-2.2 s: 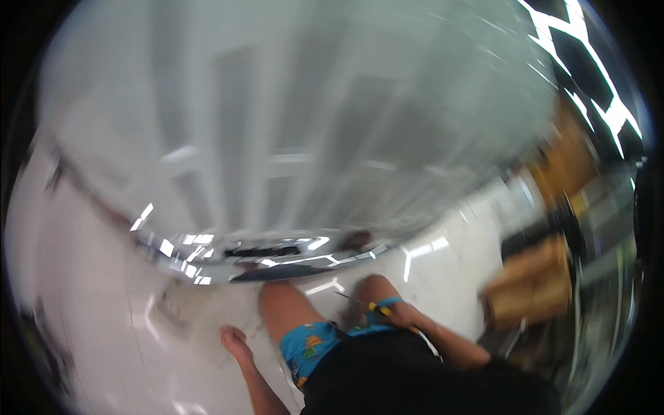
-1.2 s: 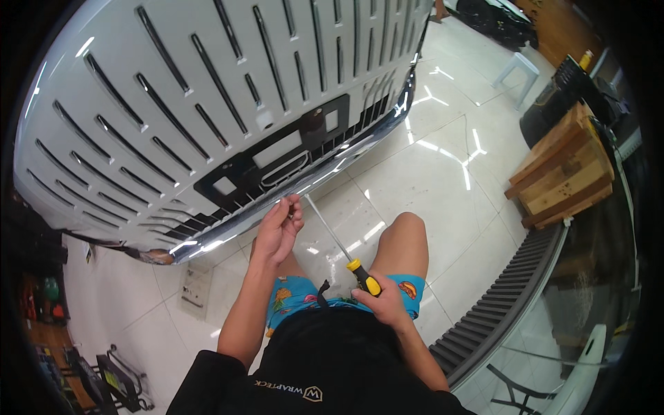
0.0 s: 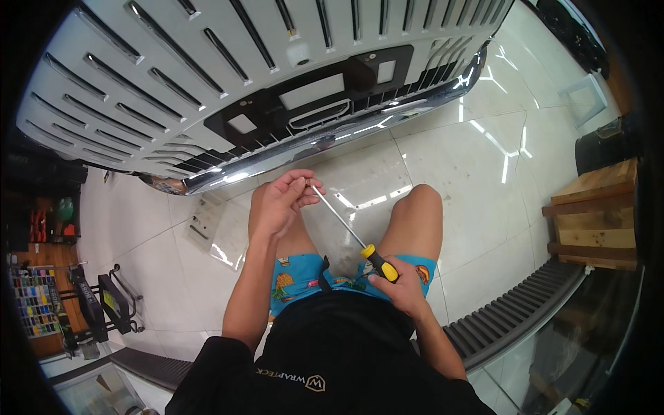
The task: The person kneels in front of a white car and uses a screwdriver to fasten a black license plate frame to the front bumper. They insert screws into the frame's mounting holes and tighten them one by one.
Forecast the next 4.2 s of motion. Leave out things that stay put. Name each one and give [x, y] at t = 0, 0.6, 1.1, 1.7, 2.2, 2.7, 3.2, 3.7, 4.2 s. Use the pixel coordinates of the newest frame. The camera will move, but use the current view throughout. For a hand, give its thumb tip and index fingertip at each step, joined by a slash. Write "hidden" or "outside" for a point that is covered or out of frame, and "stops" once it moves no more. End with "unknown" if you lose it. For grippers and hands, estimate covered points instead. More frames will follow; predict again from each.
yellow and black screwdriver: [359, 241] [359, 243] [360, 239] [305, 199] [301, 197] [295, 197] [305, 195] stops
small silver screw: [311, 184] [306, 196] [309, 185] [274, 129] stops
left hand: [301, 178]/[312, 175] [300, 190]/[310, 190] [306, 188]/[322, 189] [272, 133]/[286, 132] [273, 131]/[286, 130] [269, 135]/[284, 128] [271, 131]/[283, 132] [282, 162]/[297, 165] [291, 158]/[291, 166]
right hand: [370, 278]/[376, 268] [375, 277]/[382, 267] [373, 272]/[379, 265] [311, 230]/[310, 230] [306, 228]/[306, 227] [300, 230]/[295, 225] [309, 224]/[314, 218] [323, 210]/[300, 216] [299, 189]/[299, 192]

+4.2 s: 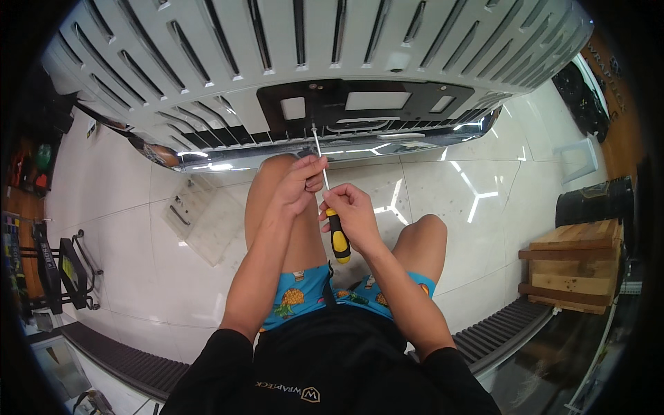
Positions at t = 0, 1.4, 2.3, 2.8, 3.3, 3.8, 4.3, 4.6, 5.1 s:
left hand: [322, 158]/[320, 167] [316, 150]/[334, 164] [317, 159]/[330, 169] [324, 160]/[312, 169] [319, 164]/[328, 174] [321, 158]/[332, 169] [325, 165]/[332, 174] [324, 163]/[327, 174] [322, 158]/[328, 171]
right hand: [327, 193]/[323, 196] [326, 181]/[316, 188] [329, 171]/[319, 182] [316, 185]/[325, 193] [322, 185]/[318, 189] [319, 186]/[320, 190] [323, 188]/[328, 192] [322, 187]/[319, 189] [326, 236]/[345, 198]

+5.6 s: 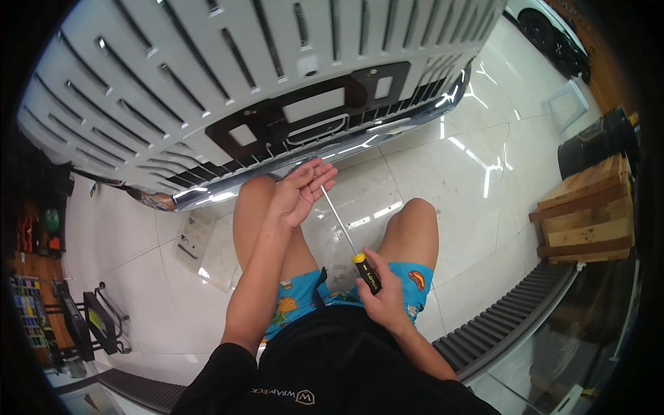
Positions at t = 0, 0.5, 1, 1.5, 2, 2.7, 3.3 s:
yellow and black screwdriver: [352, 245] [383, 234] [393, 237] [391, 184] [390, 175] [395, 172] [390, 174]
small silver screw: hidden [355, 171] [367, 166] [363, 117] [357, 109] [368, 112] [367, 112]
left hand: [310, 167]/[320, 160] [350, 167]/[359, 166] [363, 157]/[370, 156] [361, 115]/[372, 117] [355, 111]/[367, 112] [367, 131]/[381, 133] [379, 151]/[387, 151]
right hand: [360, 279]/[367, 249] [388, 269]/[395, 240] [397, 272]/[398, 244] [394, 213]/[401, 194] [393, 201]/[398, 182] [409, 193]/[403, 180] [392, 170]/[389, 175]

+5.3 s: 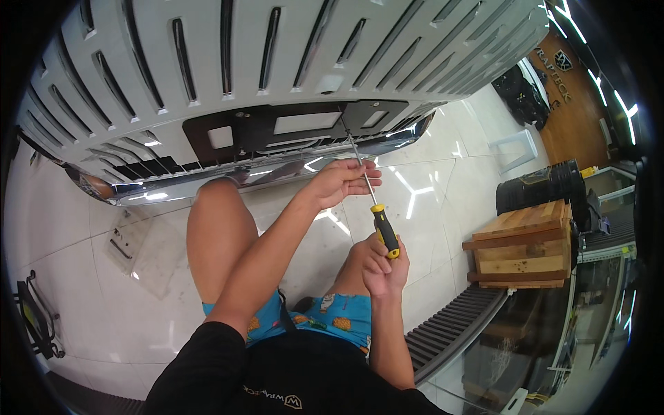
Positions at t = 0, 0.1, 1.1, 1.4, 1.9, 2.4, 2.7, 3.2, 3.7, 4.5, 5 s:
left hand: [365, 164]/[373, 166] [365, 165]/[372, 167] [363, 160]/[365, 168] [364, 157]/[364, 164] [366, 191]/[376, 188] [381, 217]/[378, 211] [380, 218]/[374, 212] [380, 212]/[384, 206] [379, 214]/[384, 206] [370, 211]/[373, 205] [374, 206]/[380, 199]
right hand: [399, 238]/[382, 228] [399, 238]/[381, 229] [388, 246]/[377, 237] [390, 242]/[373, 237] [380, 245]/[372, 236] [383, 247]/[386, 234] [391, 244]/[376, 241] [388, 241]/[374, 238] [395, 244]/[379, 239] [380, 241]/[368, 236] [393, 237]/[374, 231]

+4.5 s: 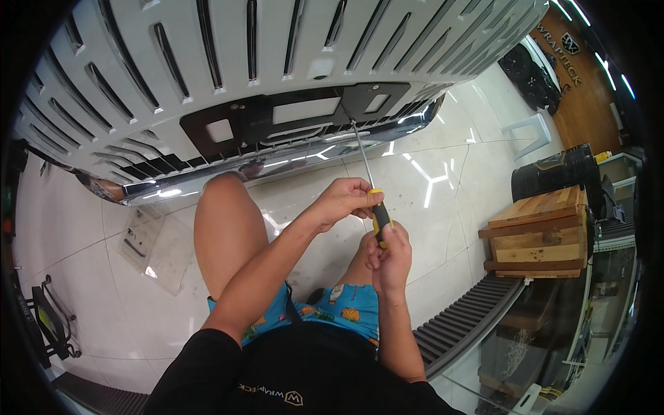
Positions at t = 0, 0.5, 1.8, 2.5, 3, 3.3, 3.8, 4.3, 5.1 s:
yellow and black screwdriver: [372, 187] [376, 187] [379, 184] [373, 186] [373, 187] [378, 185] [366, 186] [364, 186] [359, 184]
left hand: [378, 199]/[381, 192] [381, 193]/[388, 186] [384, 190]/[392, 184] [369, 166]/[381, 177] [369, 163]/[376, 176] [369, 162]/[376, 175] [376, 197]/[386, 199] [372, 201]/[365, 207] [358, 184]/[361, 186]
right hand: [389, 228]/[376, 224] [402, 224]/[383, 219] [402, 219]/[383, 219] [400, 216]/[376, 215] [396, 214]/[378, 212] [398, 214]/[379, 208] [387, 214]/[373, 215] [377, 224]/[381, 216] [379, 212]/[361, 219]

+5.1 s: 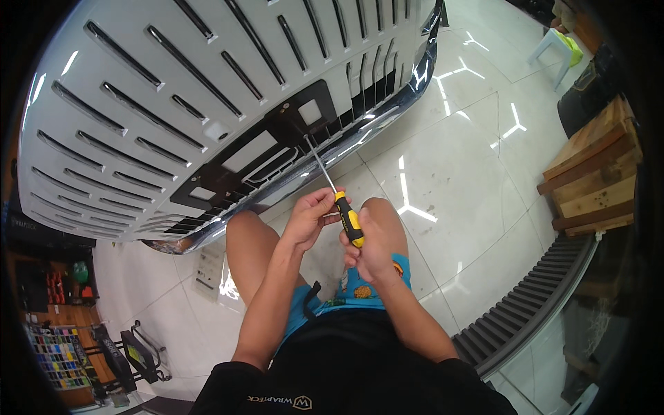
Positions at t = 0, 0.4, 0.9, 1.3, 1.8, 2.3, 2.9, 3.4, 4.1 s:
yellow and black screwdriver: [336, 191] [337, 191] [338, 192] [339, 190] [336, 189] [345, 183] [338, 190] [343, 187] [358, 184]
left hand: [333, 192]/[344, 191] [334, 192]/[345, 191] [333, 189]/[345, 188] [338, 186]/[347, 186] [332, 182]/[352, 186] [344, 179]/[359, 185] [336, 180]/[352, 187] [330, 188]/[352, 188] [358, 192]/[365, 186]
right hand: [364, 212]/[349, 224] [358, 210]/[347, 218] [353, 203]/[341, 210] [352, 212]/[344, 215] [356, 209]/[344, 211] [363, 202]/[353, 208] [347, 216]/[345, 208] [361, 202]/[351, 207] [358, 216]/[362, 207]

